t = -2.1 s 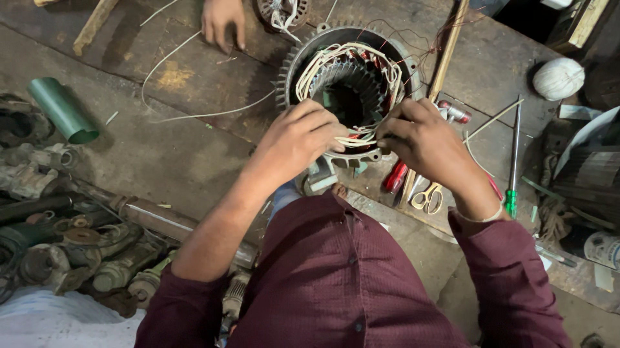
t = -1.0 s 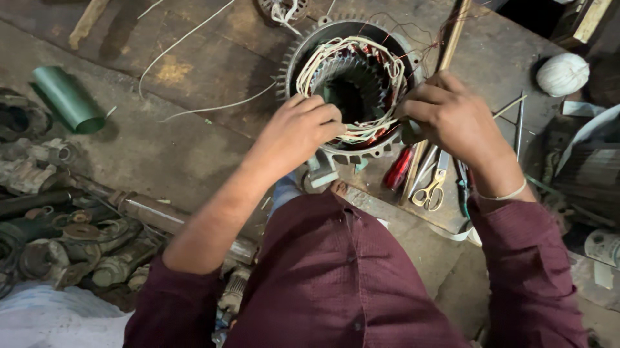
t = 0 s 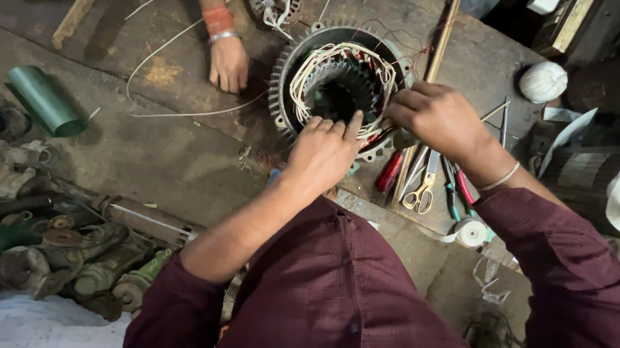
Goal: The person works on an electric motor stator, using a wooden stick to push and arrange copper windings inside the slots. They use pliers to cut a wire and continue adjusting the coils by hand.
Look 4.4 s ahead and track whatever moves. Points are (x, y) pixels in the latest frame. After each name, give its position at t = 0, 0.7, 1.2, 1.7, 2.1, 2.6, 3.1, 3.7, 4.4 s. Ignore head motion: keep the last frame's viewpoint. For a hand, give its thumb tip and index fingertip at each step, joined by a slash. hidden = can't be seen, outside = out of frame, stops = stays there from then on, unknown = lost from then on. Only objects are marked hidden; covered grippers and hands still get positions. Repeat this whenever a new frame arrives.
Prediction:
electric motor stator with copper windings: (342, 93) (338, 95) (332, 104) (324, 101) (324, 100) (323, 102) (296, 95) stops
left hand: (358, 144)/(355, 111) (366, 177)/(339, 123) (337, 179)/(321, 137) (277, 163)/(303, 110) (291, 163)/(292, 120) (289, 159)/(314, 103) (306, 72)/(313, 8) (314, 178)/(317, 157) (403, 214)/(409, 213)
right hand: (400, 122)/(391, 109) (444, 101)/(443, 103) (398, 168)/(402, 155) (314, 206)/(320, 189) (287, 168)/(314, 134) (288, 162)/(312, 127) (365, 179)/(398, 151) (389, 209)/(394, 193) (448, 244)/(448, 218)

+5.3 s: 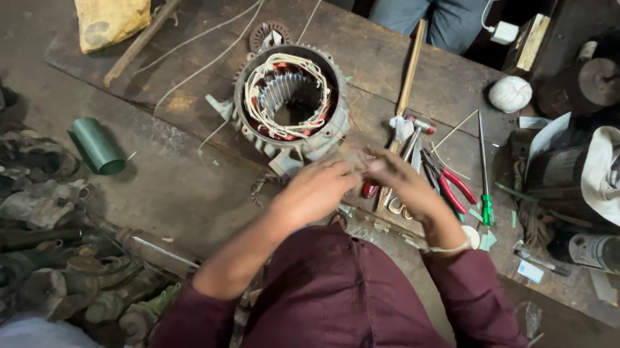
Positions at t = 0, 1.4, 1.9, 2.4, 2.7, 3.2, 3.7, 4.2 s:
electric motor stator with copper windings: (290, 100) (290, 100) (290, 100) (278, 84) (251, 55) (251, 55) (264, 66) (268, 66)
left hand: (341, 188)/(359, 178) (430, 47)/(424, 37) (270, 61)/(275, 37) (312, 64)/(329, 50) (244, 70)/(253, 50) (278, 150)/(289, 134) (276, 116)/(283, 107) (283, 118)/(283, 108)
right hand: (376, 166)/(366, 153) (331, 189)/(334, 169) (336, 160)/(343, 130) (288, 117)/(273, 88) (296, 158)/(304, 160) (318, 197)/(326, 193) (327, 211)/(332, 204) (340, 209)/(342, 200)

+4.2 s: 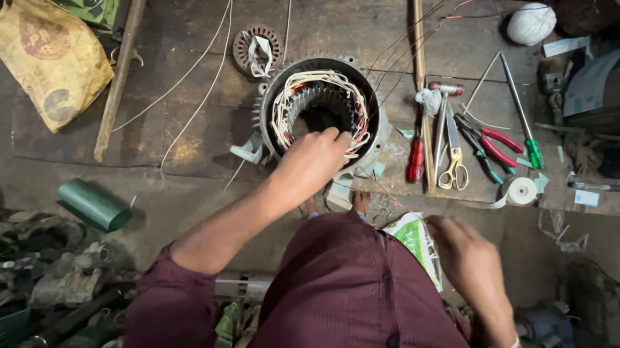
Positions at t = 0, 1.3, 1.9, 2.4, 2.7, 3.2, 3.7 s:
electric motor stator with copper windings: (320, 113) (309, 130) (305, 128) (303, 131) (304, 123) stops
left hand: (343, 156)/(339, 146) (393, 190)/(391, 166) (324, 180)/(336, 171) (364, 158)/(359, 151) (377, 152)/(367, 150) (376, 159)/(367, 156) (399, 154)/(405, 148)
right hand: (436, 234)/(434, 223) (421, 191)/(412, 195) (572, 237)/(560, 236) (408, 221)/(390, 206) (424, 131)/(405, 137) (522, 181)/(516, 188) outside

